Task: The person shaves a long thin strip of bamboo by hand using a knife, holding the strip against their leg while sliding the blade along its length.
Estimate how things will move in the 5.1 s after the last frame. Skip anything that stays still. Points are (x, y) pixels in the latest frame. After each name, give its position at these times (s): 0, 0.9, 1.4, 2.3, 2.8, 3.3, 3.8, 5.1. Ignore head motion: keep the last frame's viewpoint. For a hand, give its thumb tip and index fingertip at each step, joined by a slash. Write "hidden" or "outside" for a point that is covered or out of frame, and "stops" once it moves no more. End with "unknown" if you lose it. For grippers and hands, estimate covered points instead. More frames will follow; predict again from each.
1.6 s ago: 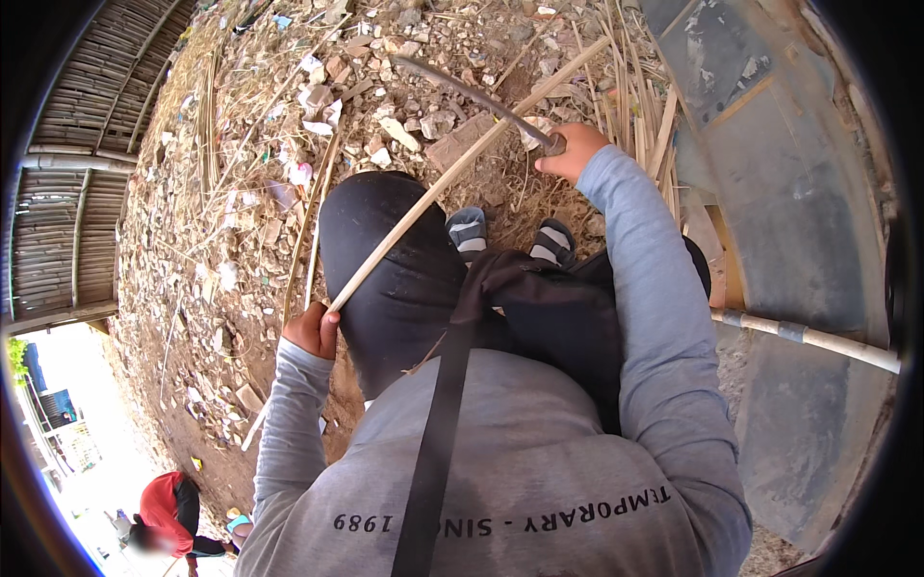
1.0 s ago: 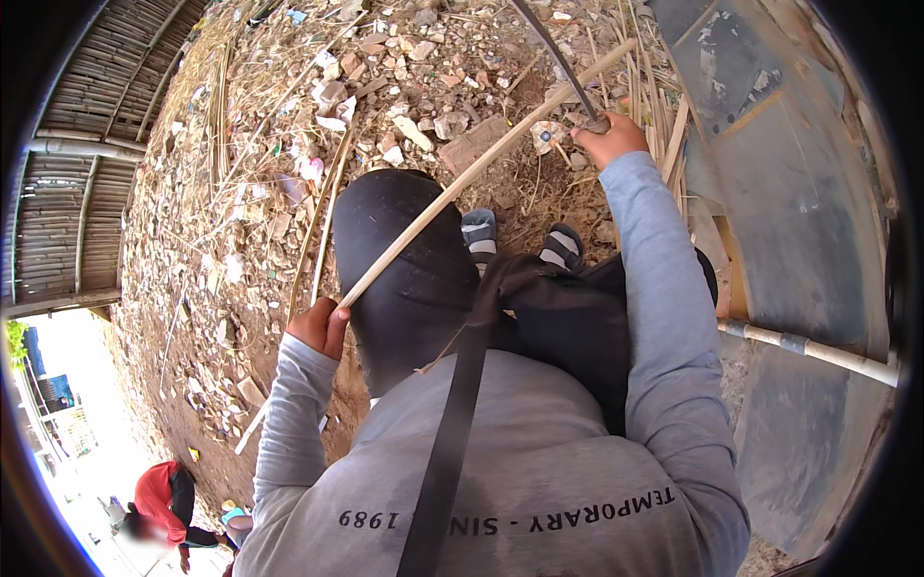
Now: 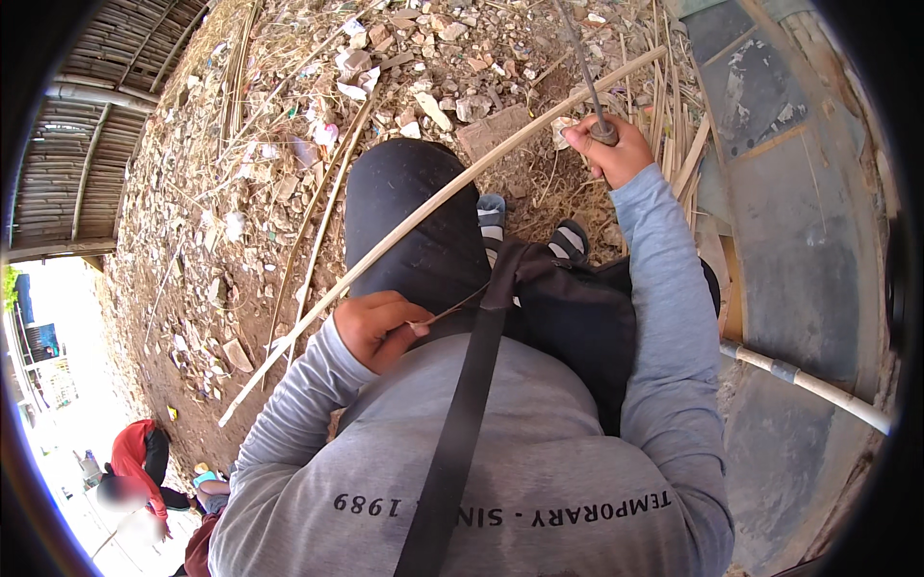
long bamboo strip: (433, 203) (433, 203) (433, 203) (433, 203) (447, 192) (434, 167) (420, 193) (480, 161)
long curved knife: (586, 75) (571, 78) (571, 73) (569, 66) (571, 54) (469, 112) (454, 129) (449, 142)
thin bamboo sliver: (453, 309) (439, 236) (439, 236) hidden hidden hidden hidden hidden
left hand: (426, 341)/(434, 309) (165, 253)/(158, 227) (314, 285)/(291, 257) (225, 237)/(222, 228) (305, 315)/(315, 318) (350, 284)/(351, 293) (366, 266)/(358, 269) (361, 283)/(344, 298)
right hand: (568, 135)/(577, 138) (563, 136)/(572, 136) (564, 135)/(574, 135) (563, 133)/(574, 135) (568, 130)/(580, 135) (535, 177)/(560, 163) (518, 195)/(540, 173) (525, 183)/(532, 171)

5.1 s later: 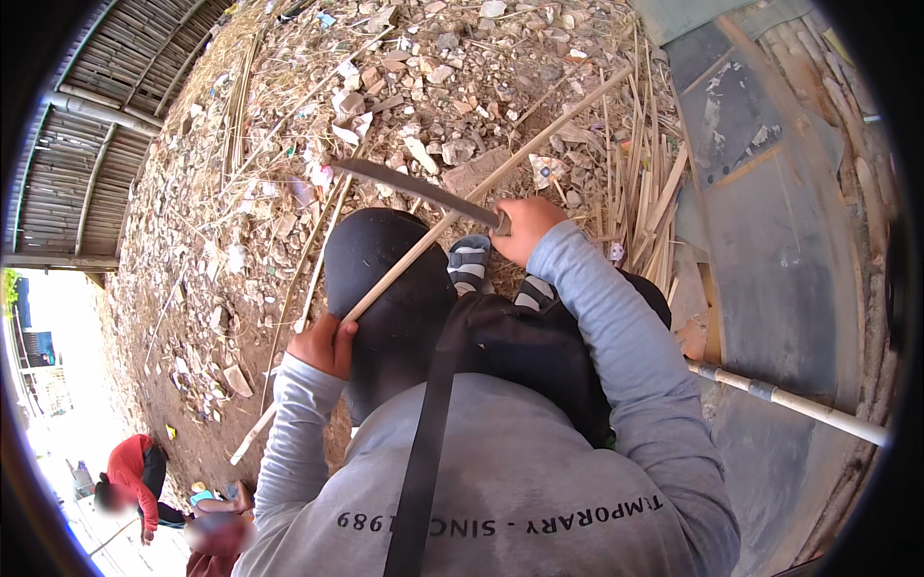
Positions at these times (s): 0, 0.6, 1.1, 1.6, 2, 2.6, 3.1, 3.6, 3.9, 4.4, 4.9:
long bamboo strip: (436, 231) (453, 213) (437, 221) (432, 218) (433, 224) (432, 245) (431, 241) (432, 246) (431, 244) (427, 247) (421, 237)
long curved knife: (429, 192) (455, 173) (495, 144) (477, 147) (447, 186) (451, 188) (481, 152) (451, 190) (447, 186) (473, 163) (464, 173)
left hand: (351, 320)/(336, 333) (360, 297)/(345, 310) (354, 295)/(340, 309) (346, 295)/(331, 308) (341, 307)/(327, 323) (351, 315)/(340, 327) (351, 309)/(339, 323) (354, 312)/(340, 323) (353, 310)/(339, 322) stops
right hand: (498, 228)/(505, 215) (520, 218)/(529, 204) (532, 205)/(538, 194) (525, 202)/(532, 191) (511, 220)/(519, 205) (509, 232)/(523, 212) (524, 210)/(533, 198) (511, 232)/(519, 217) (505, 227)/(515, 212) (514, 225)/(526, 211) (515, 220)/(526, 204)

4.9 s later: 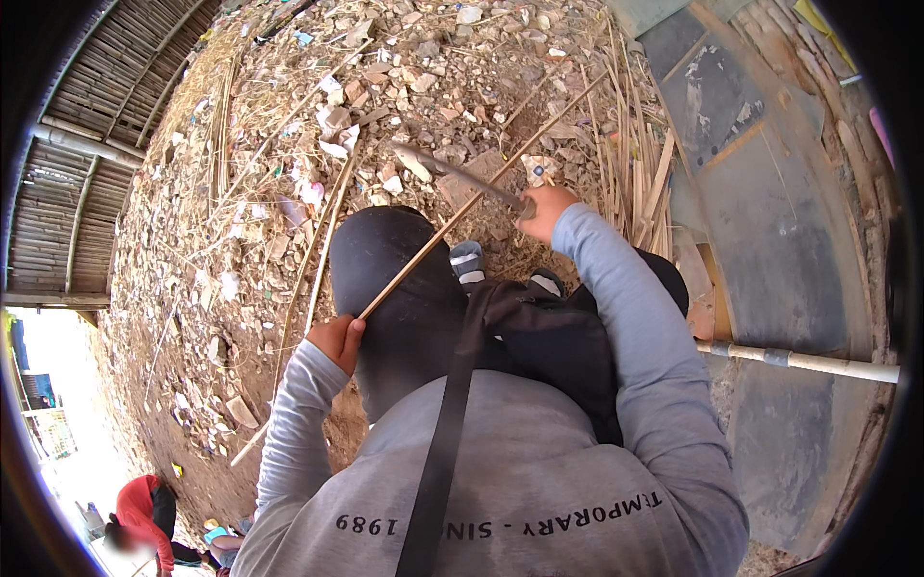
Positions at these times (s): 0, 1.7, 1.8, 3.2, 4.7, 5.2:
long curved knife: (466, 177) (463, 177) (460, 182) (546, 105) (439, 188) (459, 159)
left hand: (361, 319)/(351, 337) (359, 338)/(346, 354) (357, 343)/(346, 359) (317, 354)/(306, 367) (366, 325)/(348, 338) (364, 323)/(347, 336)
right hand: (522, 221)/(530, 204) (524, 222)/(530, 209) (523, 225)/(530, 212) (529, 183)/(521, 165) (503, 225)/(513, 212) (513, 221)/(518, 201)

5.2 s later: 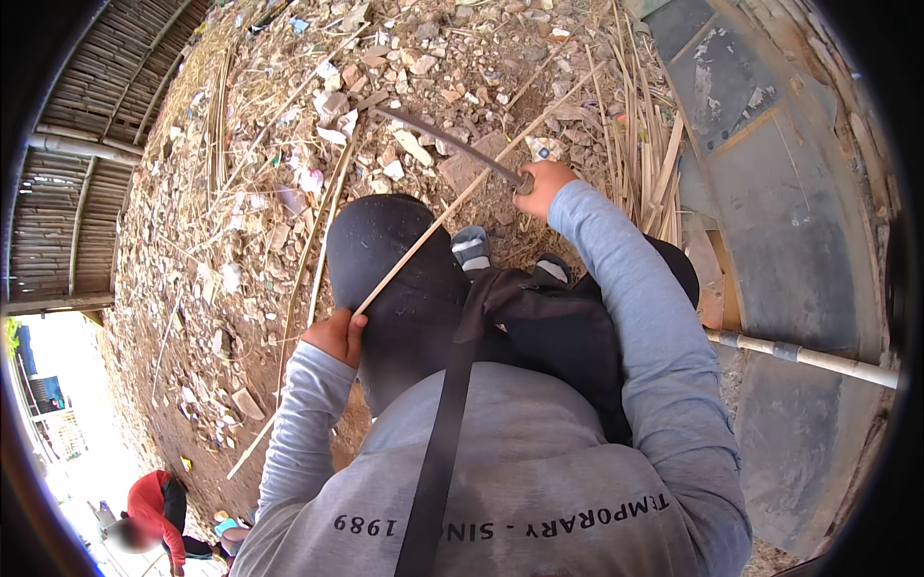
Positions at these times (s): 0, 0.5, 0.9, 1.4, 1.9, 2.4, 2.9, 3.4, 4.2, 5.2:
long curved knife: (458, 143) (455, 166) (470, 150) (451, 155) (478, 145) (461, 154) (484, 146) (484, 133) (453, 166) (525, 105)
right hand: (516, 206)/(521, 185) (515, 221)/(523, 206) (523, 213)/(530, 198) (514, 213)/(524, 194) (532, 207)/(537, 186) (525, 209)/(529, 192) (536, 206)/(547, 187) (532, 189)/(542, 174) (517, 214)/(527, 193) (551, 175)/(563, 165)

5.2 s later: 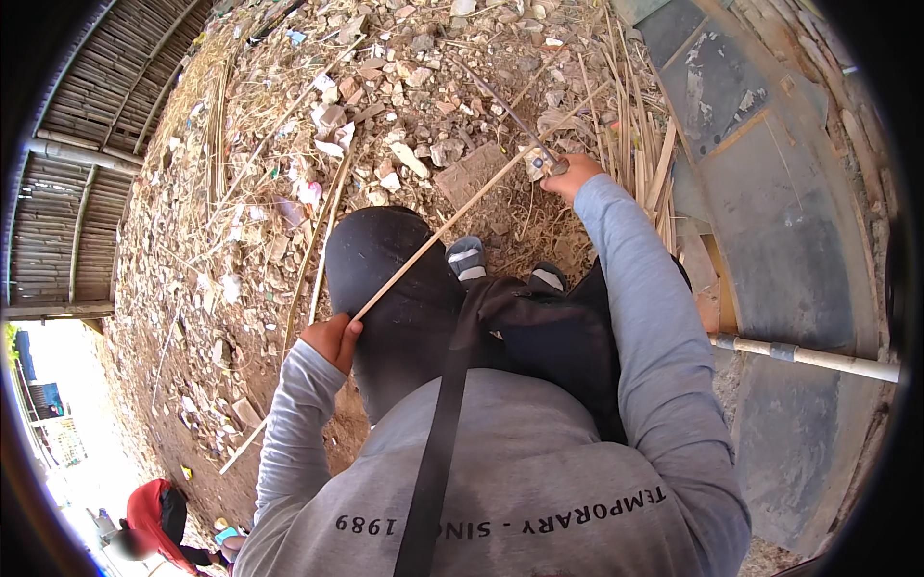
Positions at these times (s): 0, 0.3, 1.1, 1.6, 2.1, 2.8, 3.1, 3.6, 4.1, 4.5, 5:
long curved knife: (513, 115) (449, 176) (487, 132) (450, 172) (456, 154) (470, 150) (473, 147) (449, 173) (503, 151) (500, 145) (448, 165)
left hand: (358, 323)/(343, 339) (356, 324)/(342, 339) (354, 344)/(342, 344) (355, 335)/(345, 343) (352, 329)/(341, 340) (346, 319)/(337, 337) stops
right hand: (540, 184)/(552, 174) (519, 212)/(528, 196) (536, 186)/(547, 172) (509, 220)/(515, 203) (507, 206)/(518, 184) (516, 212)/(528, 194) (514, 209)/(526, 192) (508, 224)/(516, 205) (521, 213)/(535, 194) (522, 202)/(534, 185) (508, 217)/(517, 202)

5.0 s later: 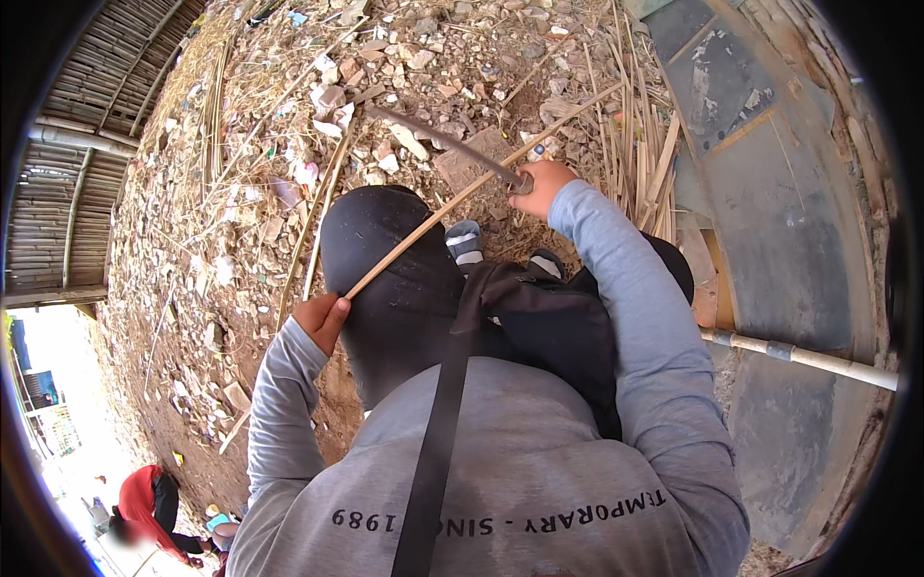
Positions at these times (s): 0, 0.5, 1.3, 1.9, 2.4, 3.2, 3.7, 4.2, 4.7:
long curved knife: (455, 144) (470, 144) (518, 130) (473, 146) (438, 187) (462, 152) (440, 172) (473, 151) (470, 129)
right hand: (514, 200)/(524, 186) (523, 207)/(533, 192) (543, 186)/(555, 176) (527, 198)/(542, 183) (514, 216)/(524, 196) (516, 205)/(526, 184) (513, 209)/(520, 191) (522, 210)/(528, 187) (519, 195)/(526, 183)

